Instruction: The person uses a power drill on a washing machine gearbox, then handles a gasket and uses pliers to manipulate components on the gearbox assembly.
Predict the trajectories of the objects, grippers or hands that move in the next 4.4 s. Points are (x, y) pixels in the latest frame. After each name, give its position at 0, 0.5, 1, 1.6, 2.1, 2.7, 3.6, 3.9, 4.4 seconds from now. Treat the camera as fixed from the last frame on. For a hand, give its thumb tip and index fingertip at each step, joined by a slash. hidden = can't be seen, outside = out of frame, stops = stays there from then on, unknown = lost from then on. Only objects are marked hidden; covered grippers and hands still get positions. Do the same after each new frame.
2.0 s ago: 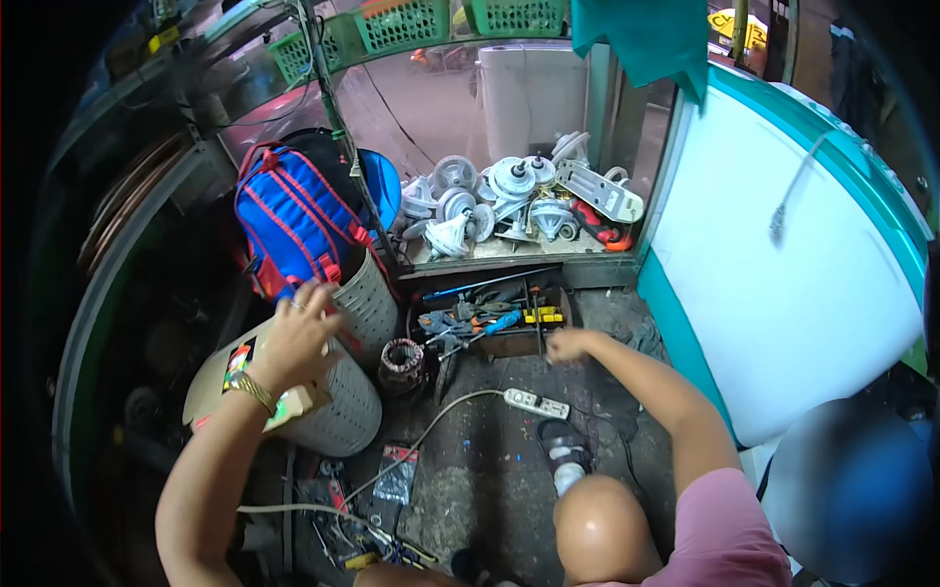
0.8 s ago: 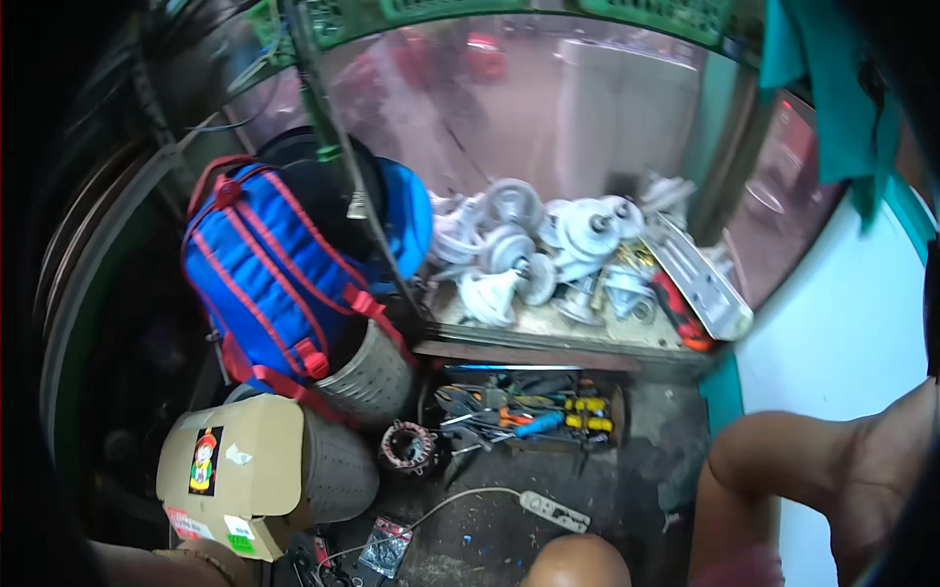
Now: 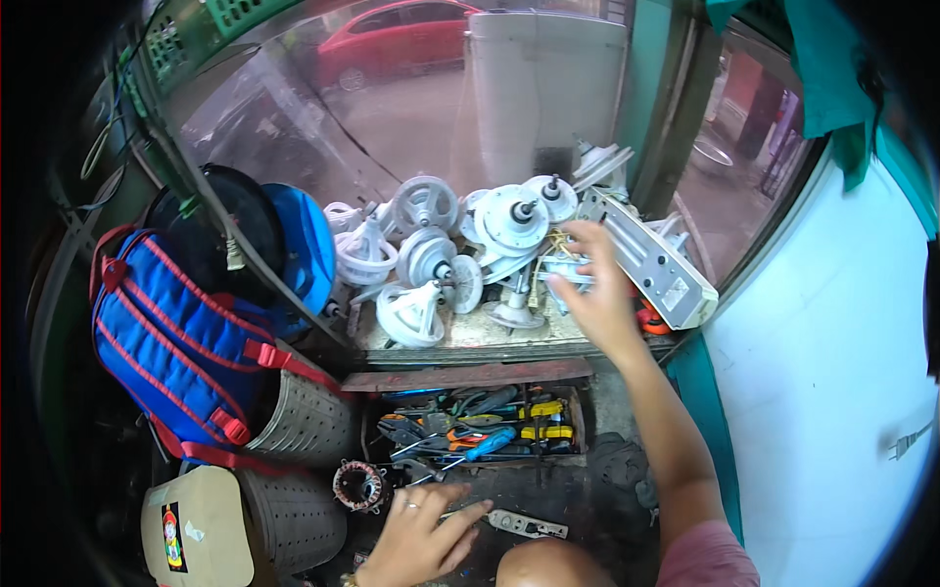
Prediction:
white gearbox base with pulley wheel: (604, 167) (602, 169) (604, 147) (429, 551) outside outside stops
white gearbox cover with metal shaft: hidden (592, 158) (599, 134) (489, 438) outside outside stops
left hand: (469, 544)/(485, 518) (465, 570)/(471, 552) (469, 560)/(474, 544) outside/(416, 562) outside outside outside outside outside
right hand: (562, 282)/(575, 232) (600, 161)/(619, 173) (618, 150)/(629, 152) (469, 530)/(457, 521) (430, 533)/(422, 528) outside/(405, 573) outside outside outside

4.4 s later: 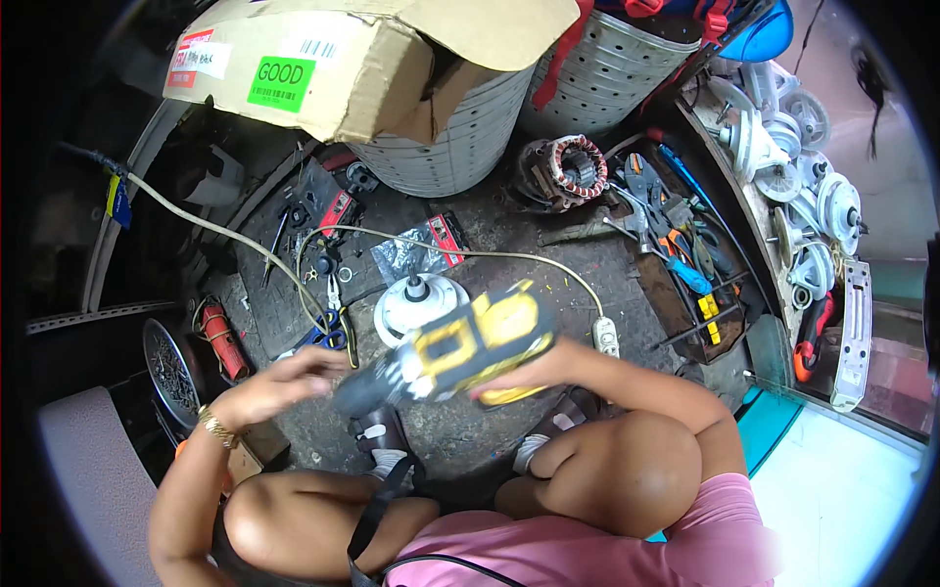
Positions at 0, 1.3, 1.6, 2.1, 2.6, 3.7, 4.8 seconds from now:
white gearbox base with pulley wheel: (419, 308) (419, 308) (447, 322) (482, 319) (481, 319) (479, 316) (489, 331)
white gearbox cover with metal shaft: (419, 298) (419, 298) (457, 312) (493, 315) (491, 318) (490, 314) (500, 328)
yellow and black cordless drill: (467, 349) (617, 358) (637, 371) (564, 376) (559, 381) (562, 375) (578, 342)
left hand: (325, 395)/(343, 387) (349, 375)/(353, 374) (425, 311)/(400, 293) (472, 340)/(463, 301) (469, 341)/(465, 304) (471, 341)/(467, 329) (488, 304)/(479, 288)
right hand: (480, 397)/(458, 355) (596, 360)/(597, 354) (620, 376)/(619, 364) (550, 388)/(549, 371) (541, 391)/(540, 376) (544, 388)/(545, 373) (565, 344)/(559, 333)

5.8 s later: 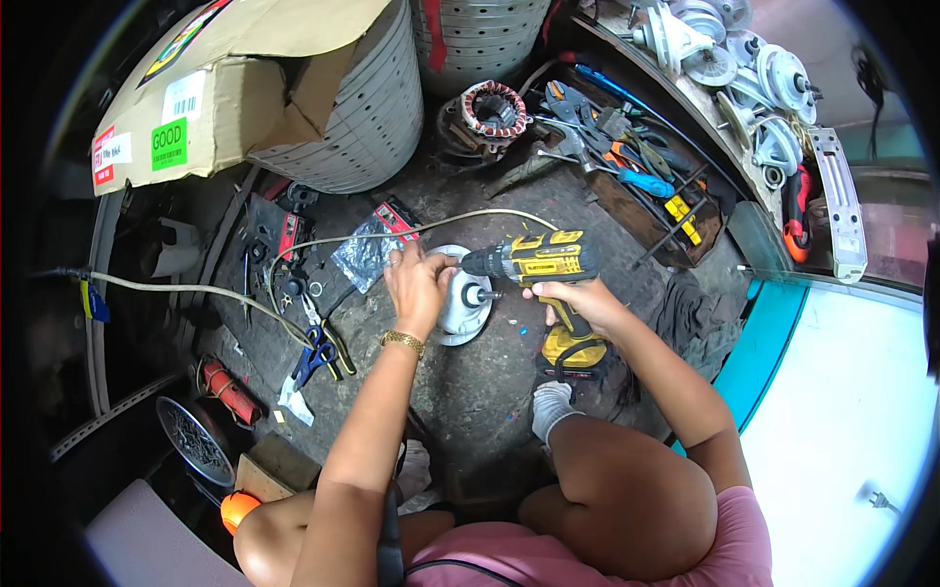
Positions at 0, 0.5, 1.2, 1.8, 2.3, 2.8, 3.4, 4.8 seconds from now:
white gearbox cover with metal shaft: (468, 295) (455, 297) (470, 299) (463, 301) (459, 297) (459, 297) (465, 290) (452, 282)
yellow and black cordless drill: (552, 282) (573, 304) (579, 306) (583, 300) (621, 297) (609, 303) (587, 318) (597, 326)
left hand: (450, 275)/(450, 262) (391, 243)/(395, 242) (466, 267)/(457, 257) (478, 289)/(483, 276) (476, 274)/(478, 272) (498, 234)/(505, 222) (457, 318)/(467, 270) (485, 313)/(482, 312)
right hand: (538, 287)/(530, 281) (560, 307)/(551, 303) (551, 304)/(545, 300) (559, 301)/(549, 294) (601, 300)/(586, 295) (593, 307)/(578, 302) (563, 320)/(551, 314) (575, 330)/(562, 319)

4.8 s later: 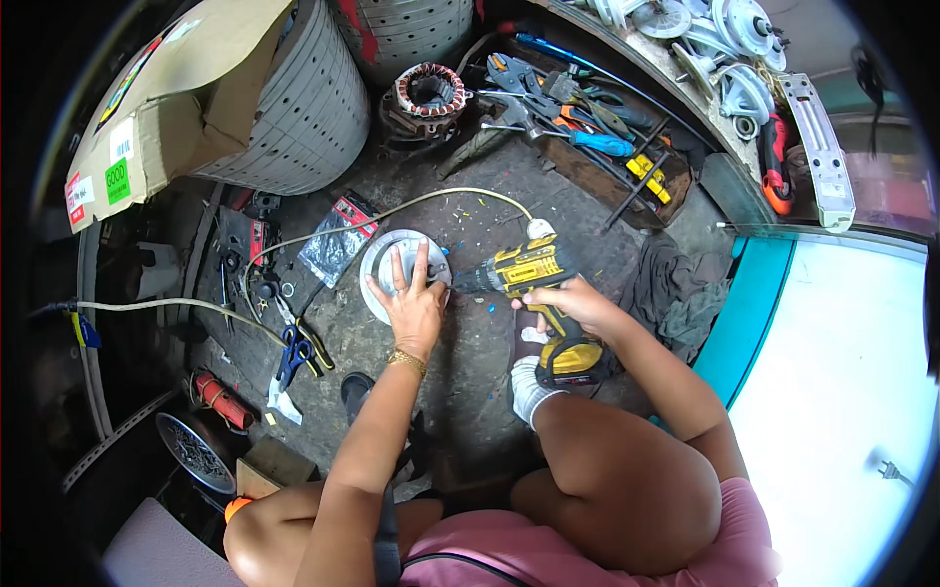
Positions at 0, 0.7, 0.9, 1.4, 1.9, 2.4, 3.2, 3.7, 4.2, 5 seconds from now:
white gearbox base with pulley wheel: (404, 274) (408, 290) (408, 290) (404, 278) (393, 285) (402, 284) (411, 253) (469, 229) stops
white gearbox cover with metal shaft: (407, 267) (413, 278) (413, 278) (415, 273) (406, 279) (427, 271) (519, 233) (505, 215) (502, 224) (500, 228)
yellow and black cordless drill: (540, 292) (644, 286) (635, 277) (683, 264) stops
left hand: (443, 294)/(439, 293) (441, 216)/(435, 211) (446, 200)/(447, 190) (370, 262)/(368, 246) (371, 267)/(366, 250) (373, 266)/(365, 249) (371, 252)/(393, 239) (417, 209)/(451, 201) (432, 206)/(454, 190) (428, 217)/(446, 186)
right hand: (529, 300)/(517, 291) (658, 296)/(643, 269) (647, 284)/(628, 267) (465, 295)/(472, 259) (419, 291)/(425, 267) (442, 279)/(444, 260) (554, 232)/(536, 211) (551, 230)/(521, 188) (547, 245)/(508, 211) (540, 266)/(513, 216)

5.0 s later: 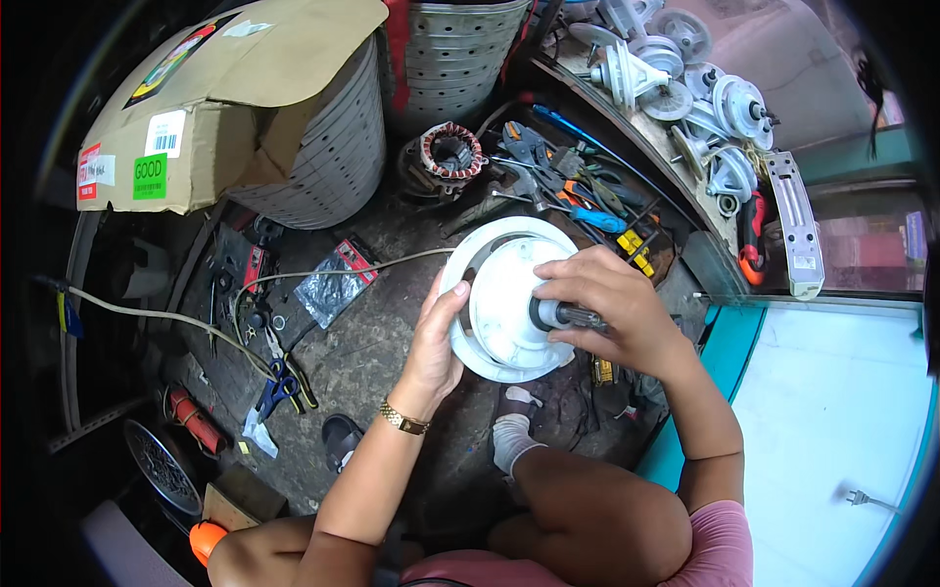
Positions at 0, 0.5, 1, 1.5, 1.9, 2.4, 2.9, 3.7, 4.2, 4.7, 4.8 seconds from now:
white gearbox base with pulley wheel: (508, 299) (514, 298) (517, 316) (516, 308) (519, 304) (515, 308) (519, 293) (532, 307) (527, 297) (551, 283) (550, 282)
white gearbox cover with metal shaft: (530, 305) (530, 306) (534, 321) (533, 314) (542, 313) (539, 322) (549, 309) (550, 325) (546, 311) (569, 293) (568, 294)
left hand: (463, 284)/(475, 255) (458, 297)/(485, 274) (466, 308)/(489, 277) (464, 309)/(481, 272) (475, 324)/(479, 263) (468, 326)/(475, 260) (476, 335)/(463, 259) (486, 275)/(503, 269) (482, 282)/(461, 244) (498, 291)/(503, 273) (503, 292)/(508, 273)
right hand: (560, 341)/(546, 298) (544, 346)/(544, 297) (559, 363)/(549, 324) (540, 354)/(544, 310) (549, 366)/(551, 324) (555, 377)/(548, 345) (549, 367)/(558, 328) (534, 362)/(551, 314) (537, 350)/(553, 299) (558, 333)/(571, 278) (562, 338)/(571, 280)

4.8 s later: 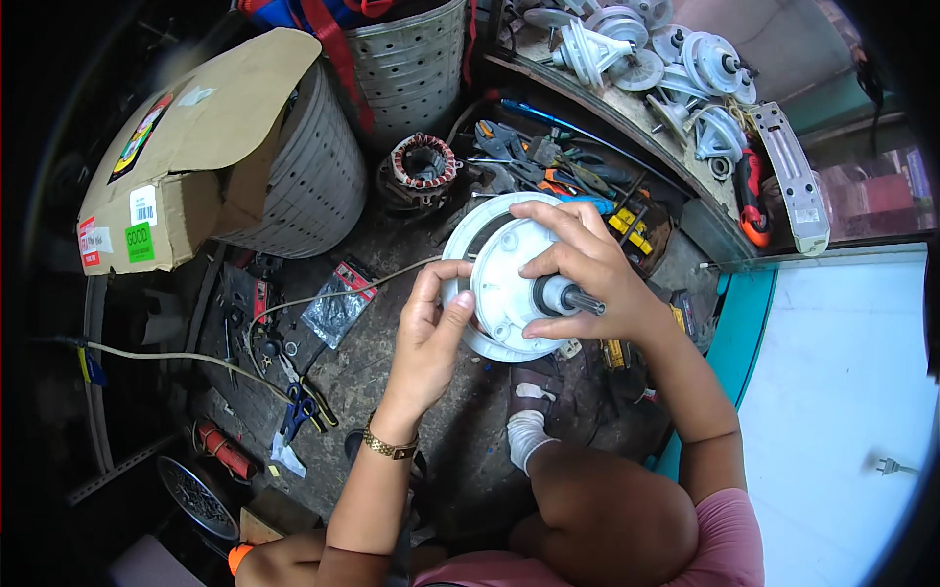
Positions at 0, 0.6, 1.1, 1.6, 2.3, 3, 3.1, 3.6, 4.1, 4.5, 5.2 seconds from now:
white gearbox base with pulley wheel: (514, 277) (496, 282) (508, 256) (497, 276) (485, 271) (468, 269) (468, 269) (471, 268) (473, 270) (470, 271) (477, 276)
white gearbox cover with metal shaft: (535, 286) (515, 285) (532, 260) (518, 278) (509, 278) (493, 278) (494, 280) (496, 283) (497, 291) (496, 291) (514, 314)
left hand: (469, 294)/(473, 275) (443, 277)/(451, 262) (463, 292)/(453, 251) (441, 304)/(440, 257) (423, 284)/(442, 259) (405, 276)/(424, 252) (405, 279)/(423, 254) (402, 288)/(421, 257) (412, 288)/(421, 250) (406, 309)/(416, 261) (453, 363)/(399, 284)
right hand: (535, 332)/(531, 272) (496, 332)/(509, 259) (506, 299)/(533, 221) (511, 338)/(515, 240) (472, 309)/(513, 244) (474, 325)/(491, 243) (472, 324)/(496, 243) (463, 322)/(501, 243) (477, 340)/(492, 257) (472, 335)/(494, 262) (482, 362)/(522, 295)

